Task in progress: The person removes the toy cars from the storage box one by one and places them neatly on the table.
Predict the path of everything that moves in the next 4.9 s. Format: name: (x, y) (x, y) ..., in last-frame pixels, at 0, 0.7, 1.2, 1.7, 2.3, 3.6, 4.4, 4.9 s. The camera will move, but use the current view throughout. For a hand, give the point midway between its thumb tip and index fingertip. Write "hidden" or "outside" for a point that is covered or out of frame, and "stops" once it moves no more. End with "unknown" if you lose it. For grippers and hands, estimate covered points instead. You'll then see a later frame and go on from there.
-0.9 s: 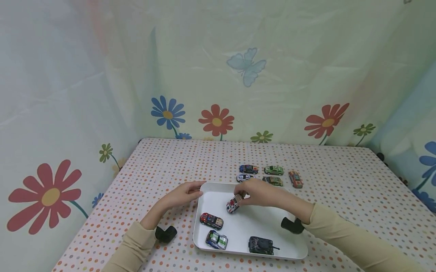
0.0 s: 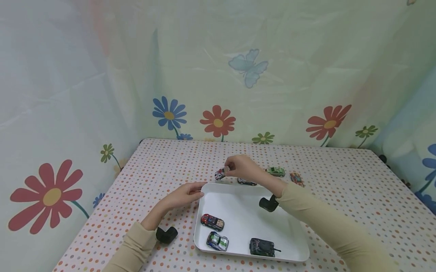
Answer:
dark toy tank: (262, 248) (262, 248) (262, 248) (262, 248) (262, 248) (265, 242) (267, 232) (268, 226)
right hand: (234, 173) (234, 176) (238, 178) (248, 176) (262, 226) (278, 241) unknown

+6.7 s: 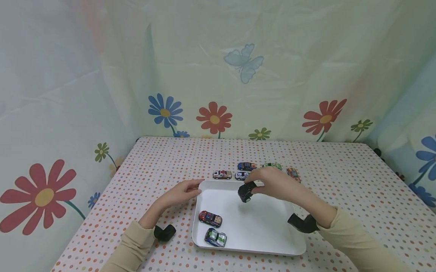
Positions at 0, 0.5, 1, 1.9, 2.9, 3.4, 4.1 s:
dark toy tank: (247, 191) (274, 169) (293, 177) (296, 190) stops
right hand: (259, 189) (288, 167) (307, 176) (306, 190) (306, 188) (293, 196) (292, 197)

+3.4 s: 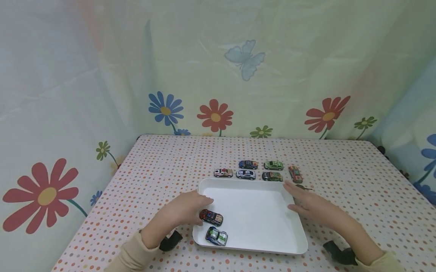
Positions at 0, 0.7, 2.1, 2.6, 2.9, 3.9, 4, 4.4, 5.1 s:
red and black toy car: (211, 218) (212, 218) (221, 203) (211, 178) (207, 166) stops
left hand: (217, 215) (214, 219) (225, 203) (218, 180) (213, 169) (211, 167) (211, 167) (211, 167) (229, 195)

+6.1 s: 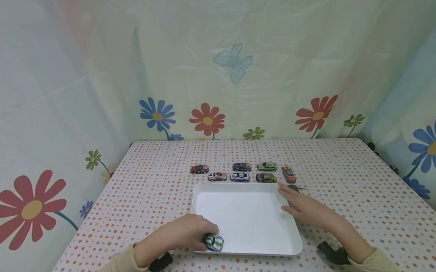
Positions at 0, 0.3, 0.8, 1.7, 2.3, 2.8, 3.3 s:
silver and green toy car: (213, 242) (213, 242) (212, 241) (215, 228) (210, 199) (196, 178) (188, 175)
left hand: (218, 246) (221, 246) (219, 243) (224, 230) (221, 201) (207, 180) (201, 179)

